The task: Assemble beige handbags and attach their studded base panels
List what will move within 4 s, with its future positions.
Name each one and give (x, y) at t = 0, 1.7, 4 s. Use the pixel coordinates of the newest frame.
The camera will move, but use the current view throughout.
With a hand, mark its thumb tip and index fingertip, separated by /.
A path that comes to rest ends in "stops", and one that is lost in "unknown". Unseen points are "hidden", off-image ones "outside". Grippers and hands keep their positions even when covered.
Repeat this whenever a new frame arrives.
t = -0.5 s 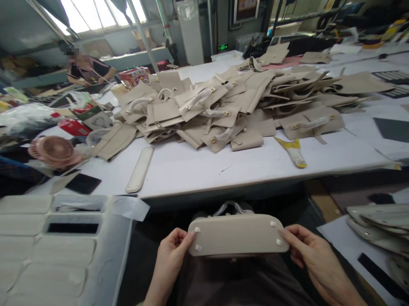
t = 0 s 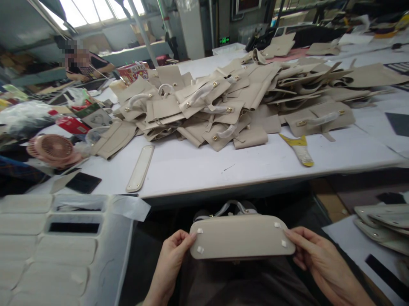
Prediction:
left hand: (197, 231)/(187, 247) (197, 231)/(189, 246) (193, 236)/(207, 230)
right hand: (287, 229)/(290, 242) (286, 227)/(294, 244) (289, 233)/(280, 221)

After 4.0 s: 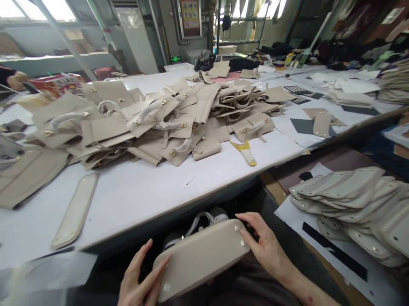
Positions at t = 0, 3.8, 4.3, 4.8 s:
beige studded base panel: (202, 258) hidden hidden outside
beige handbag body: (206, 274) hidden hidden outside

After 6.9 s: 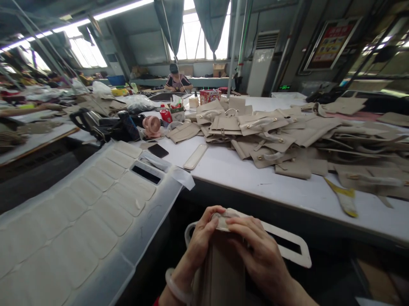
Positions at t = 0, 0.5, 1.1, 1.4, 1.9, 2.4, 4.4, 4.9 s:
beige studded base panel: (225, 268) (228, 275) (231, 276) (232, 276) (234, 278) (238, 271) (202, 251) (190, 269)
beige handbag body: (206, 279) (212, 283) (237, 259) (236, 264) (213, 295) (220, 287) (209, 269) (174, 249)
left hand: (217, 218)/(224, 213) (232, 226)/(235, 219) (239, 231)/(243, 228) (238, 229)/(241, 226) (214, 222)/(233, 208) (244, 244)/(234, 207) unknown
right hand: (235, 237)/(227, 236) (244, 262)/(230, 260) unknown

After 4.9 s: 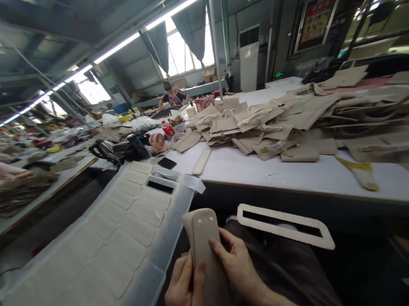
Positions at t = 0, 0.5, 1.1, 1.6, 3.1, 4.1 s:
beige studded base panel: (210, 262) (215, 248) (227, 259) (224, 263) (227, 284) (225, 262)
beige handbag body: (193, 247) (208, 260) (222, 267) (214, 265) (224, 249) (228, 243)
left hand: (198, 267)/(194, 250) (202, 236)/(204, 235) (214, 228)/(213, 212) (212, 219)/(219, 215) (214, 212)/(225, 213) (213, 221)/(209, 211)
right hand: (210, 239)/(206, 231) (219, 226)/(216, 233) (226, 228)/(219, 207) (223, 238)/(217, 244) (245, 302)/(236, 296) (231, 250)/(237, 250)

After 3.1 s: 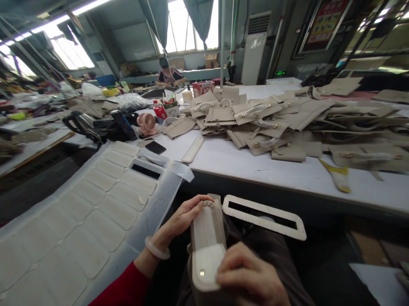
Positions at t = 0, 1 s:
beige studded base panel: (209, 270) (207, 248)
left hand: (202, 200)/(213, 201) (199, 208)/(196, 198)
right hand: (225, 288)/(217, 283) (215, 237)/(221, 237)

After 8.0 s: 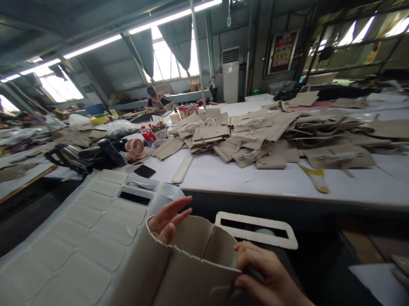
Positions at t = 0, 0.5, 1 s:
beige handbag body: (182, 270) (199, 257) (271, 235)
left hand: (172, 232)/(188, 206) (254, 304)/(266, 247) (264, 211)/(281, 218)

